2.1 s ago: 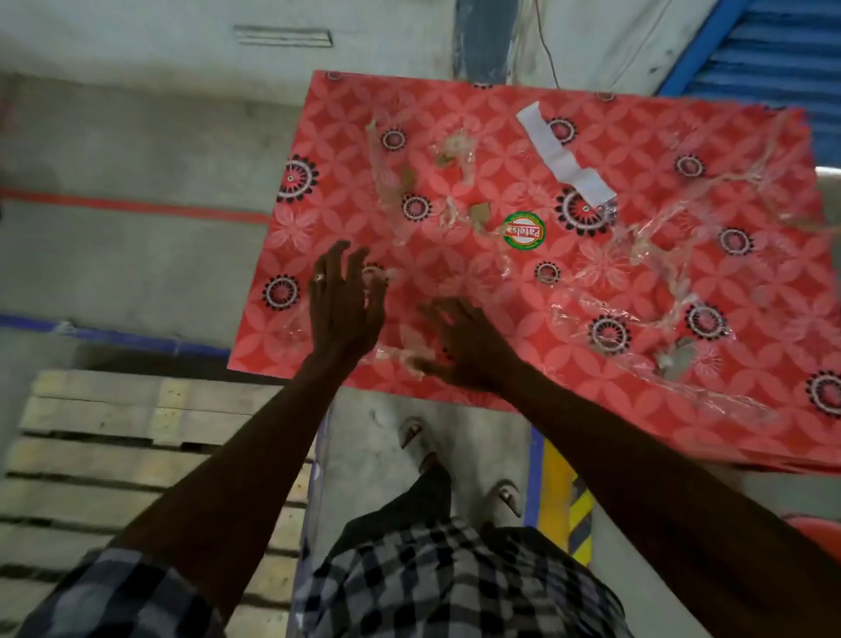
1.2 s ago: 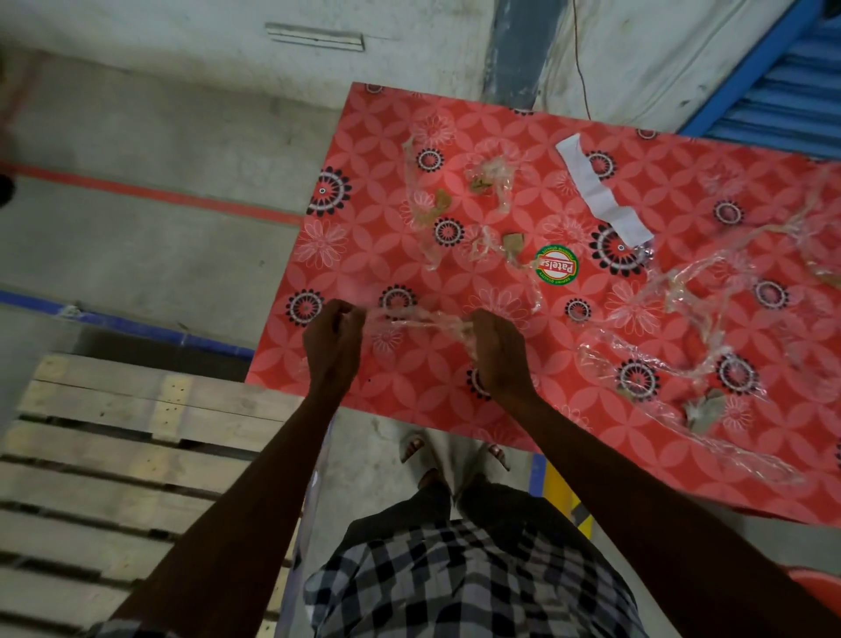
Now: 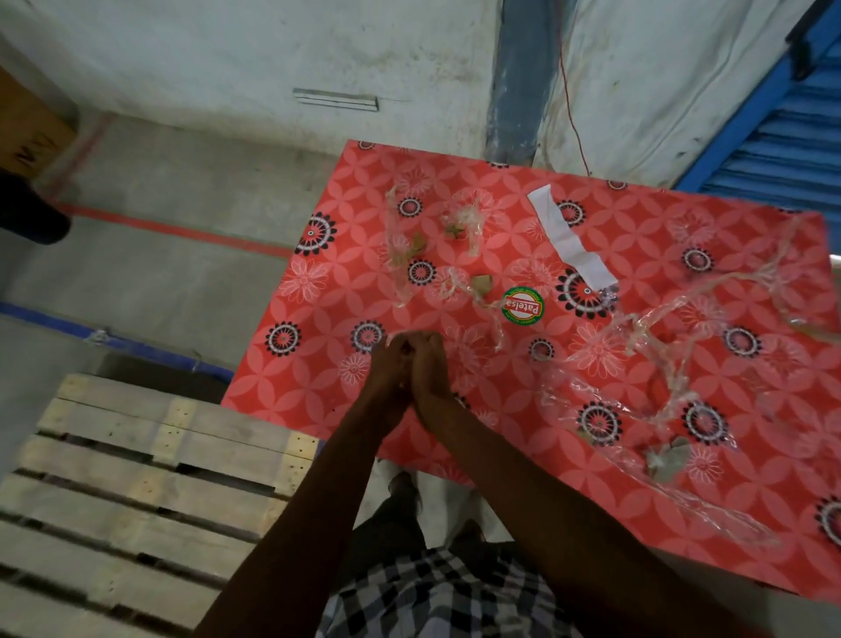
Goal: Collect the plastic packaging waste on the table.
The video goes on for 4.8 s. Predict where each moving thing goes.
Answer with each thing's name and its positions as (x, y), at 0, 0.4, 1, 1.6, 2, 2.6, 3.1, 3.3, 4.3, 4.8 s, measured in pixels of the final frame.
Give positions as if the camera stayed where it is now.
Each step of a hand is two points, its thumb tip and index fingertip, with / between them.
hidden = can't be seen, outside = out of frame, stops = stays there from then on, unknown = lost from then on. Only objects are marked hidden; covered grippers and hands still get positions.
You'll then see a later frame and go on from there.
crumpled clear plastic strip: (406, 355) (385, 340) (382, 354) (365, 368) (372, 367) (368, 382) stops
clear tape scrap with cardboard patch: (478, 287) (478, 287) (452, 290) (429, 341) (390, 370) (410, 374) stops
clear tape strip with brown patch: (407, 250) (407, 250) (407, 250) (407, 250) (407, 250) (388, 246) (395, 235) (395, 238) (391, 251) (434, 339)
left hand: (409, 338)/(427, 347) (379, 331)/(387, 334) (404, 354)/(394, 332) (353, 303)/(357, 303) (353, 333)/(367, 336) (391, 258)/(390, 220) (381, 226)/(383, 225) (383, 217)/(386, 225) (387, 261)/(387, 249) (358, 335)/(348, 321)
right hand: (411, 339)/(405, 342) (387, 336)/(382, 323) (438, 301)/(455, 277) (427, 332)/(427, 330) (366, 369)/(389, 329) (377, 283)/(402, 238) (412, 258)/(401, 262) (417, 247)/(403, 240) (392, 247)/(382, 247) (433, 333)/(433, 330)

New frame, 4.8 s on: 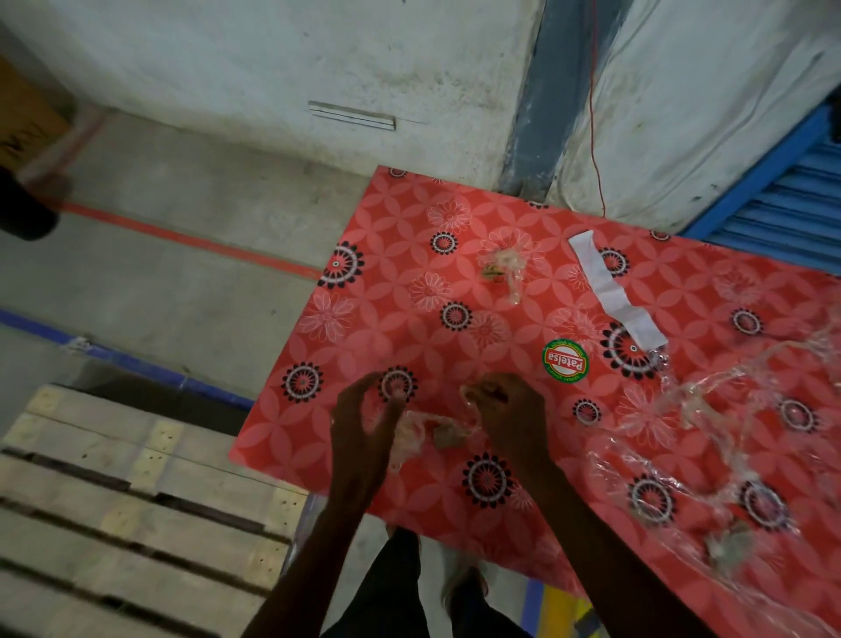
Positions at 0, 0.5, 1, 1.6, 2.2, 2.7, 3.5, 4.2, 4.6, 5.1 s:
crumpled clear plastic strip: (405, 438) (430, 411) (428, 427) stops
clear tape scrap with cardboard patch: (447, 433) (431, 413) hidden hidden hidden hidden hidden hidden hidden hidden
clear tape strip with brown patch: (473, 395) (432, 404) (444, 398) stops
small crumpled plastic wrapper: (503, 267) (503, 267) (503, 267) (502, 257) (485, 380) (479, 415) stops
white paper strip: (614, 296) (614, 296) (614, 296) (614, 296) (614, 296) (614, 296) (606, 302) (655, 344) (638, 384) (612, 393)
long tangled clear tape: (700, 395) (700, 395) (700, 395) (700, 395) (700, 395) (700, 395) (700, 395) (700, 395) (704, 428) (724, 420)
left hand: (403, 399)/(384, 374) (428, 415)/(414, 391) (408, 382)/(406, 378) (405, 307)/(410, 304) (401, 348)/(413, 349) (404, 372)/(416, 381) (646, 350)/(645, 300) (682, 305)/(705, 323) (674, 392)/(653, 389) (668, 428)/(667, 428)
right hand: (474, 391)/(475, 388) (438, 408)/(443, 378) (484, 369)/(470, 374) (479, 272)/(477, 252) (484, 385)/(493, 373) (496, 429)/(485, 416) (651, 352)/(647, 336) (680, 403)/(670, 367) (736, 443)/(719, 438) (811, 428)/(800, 429)

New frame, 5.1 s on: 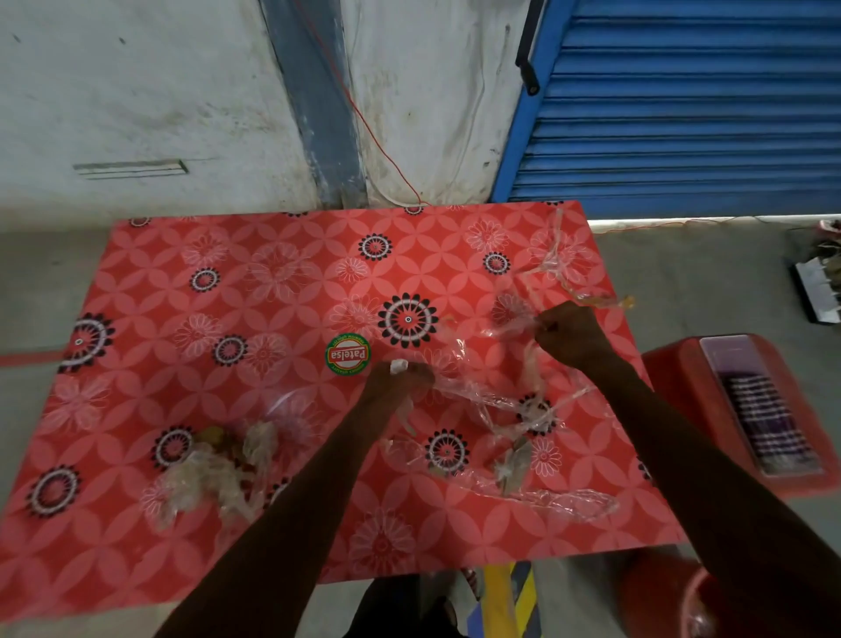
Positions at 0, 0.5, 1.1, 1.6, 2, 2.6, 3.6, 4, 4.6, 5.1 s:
white paper strip: (399, 367) (367, 377) (390, 407) (391, 433) (358, 425) (374, 465) (478, 466) (460, 417) (501, 327) (479, 332)
long tangled clear tape: (486, 355) (454, 357) (454, 354) (451, 357) (448, 369) (453, 368) (466, 360) (462, 361) (486, 301) (496, 290)
left hand: (432, 383)/(432, 384) (389, 378)/(392, 383) (436, 426)/(383, 430) (388, 400)/(407, 412) (372, 420)/(383, 422) (385, 456)/(392, 442) (438, 403)/(439, 404) (444, 395)/(448, 411) (442, 351)/(443, 345) (477, 284)/(467, 270)
right hand: (543, 336)/(539, 340) (470, 428)/(483, 421) (487, 395)/(510, 345) (423, 436)/(418, 423) (390, 477)/(371, 440) (384, 465)/(383, 448) (449, 447)/(471, 489) (450, 397)/(443, 402) (465, 316)/(508, 306) (470, 333)/(484, 307)

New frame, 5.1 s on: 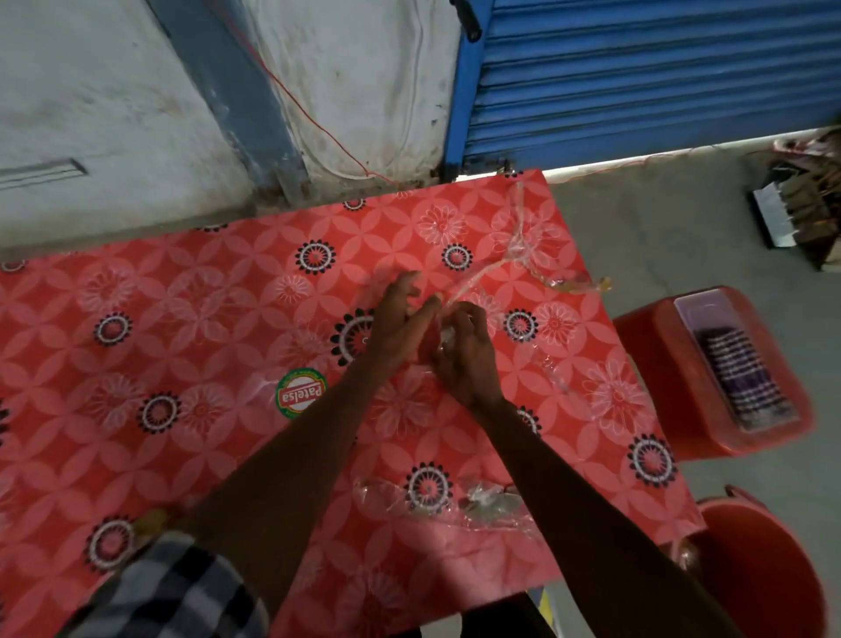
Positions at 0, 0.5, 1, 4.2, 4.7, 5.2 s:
white paper strip: (447, 338) (500, 358) (486, 353) hidden (200, 461) (200, 461)
long tangled clear tape: (460, 292) (504, 280) (502, 317) hidden (200, 505) (200, 505)
left hand: (437, 295)/(424, 276) (498, 305)/(499, 310) (478, 333)/(491, 351) unknown
right hand: (436, 349)/(448, 316) (510, 366)/(490, 321) (483, 354)/(473, 350) unknown

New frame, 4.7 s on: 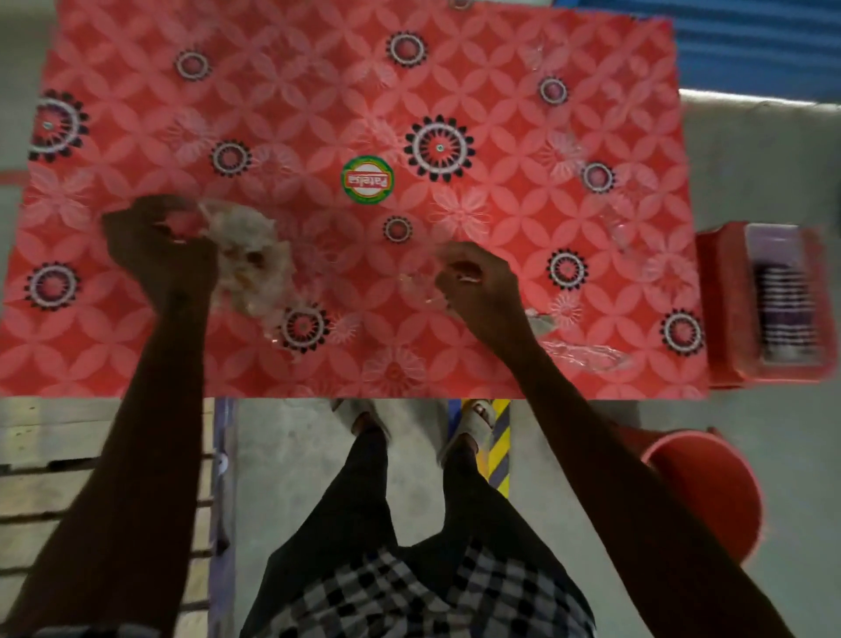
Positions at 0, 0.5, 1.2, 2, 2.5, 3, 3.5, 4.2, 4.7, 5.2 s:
clear tape strip with grey patch: (541, 326) (523, 320) (507, 328) (594, 318) (583, 344) (622, 316) (650, 302) (624, 231) (623, 179) (601, 135)
right hand: (443, 278)/(438, 257) (511, 319)/(508, 322) (537, 350)/(540, 301) (646, 256)/(617, 305) (598, 305)/(575, 313) (631, 288)/(619, 333) (661, 258)/(637, 253) (624, 230)/(627, 240) (646, 151)/(618, 177) (640, 81)/(634, 91)

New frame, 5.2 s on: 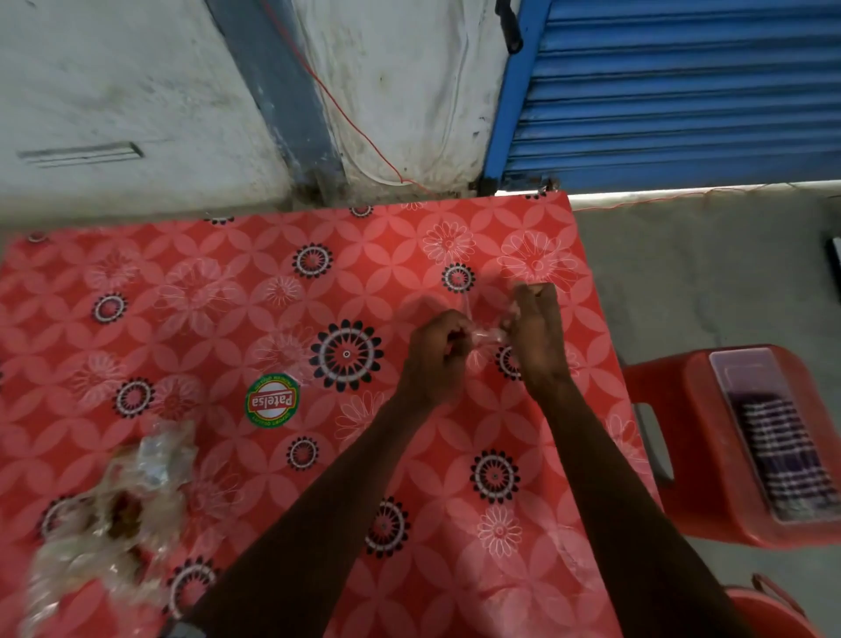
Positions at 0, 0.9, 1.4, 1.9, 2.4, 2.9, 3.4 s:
crumpled clear plastic strip: (72, 559) (72, 559) (72, 559) (72, 559) (72, 559) (94, 550) (159, 488)
white paper strip: (164, 458) (164, 458) (164, 458) (164, 458) (164, 458) (157, 460) (201, 407)
long tangled clear tape: (155, 502) (155, 502) (155, 502) (155, 502) (155, 502) (131, 501) (173, 459)
clear tape strip with grey patch: (497, 337) (480, 361) (469, 376) (415, 439) (300, 598) (98, 533) hidden
left hand: (474, 328)/(469, 342) (408, 349)/(421, 339) (455, 406)/(422, 342) (397, 445)/(419, 444) (282, 604)/(284, 599) outside (12, 556)/(58, 513)
right hand: (521, 286)/(518, 296) (407, 319)/(406, 297) (494, 306)/(488, 350) (424, 407)/(391, 418) (293, 539)/(308, 584) (87, 514)/(75, 467) (130, 493)/(144, 496)

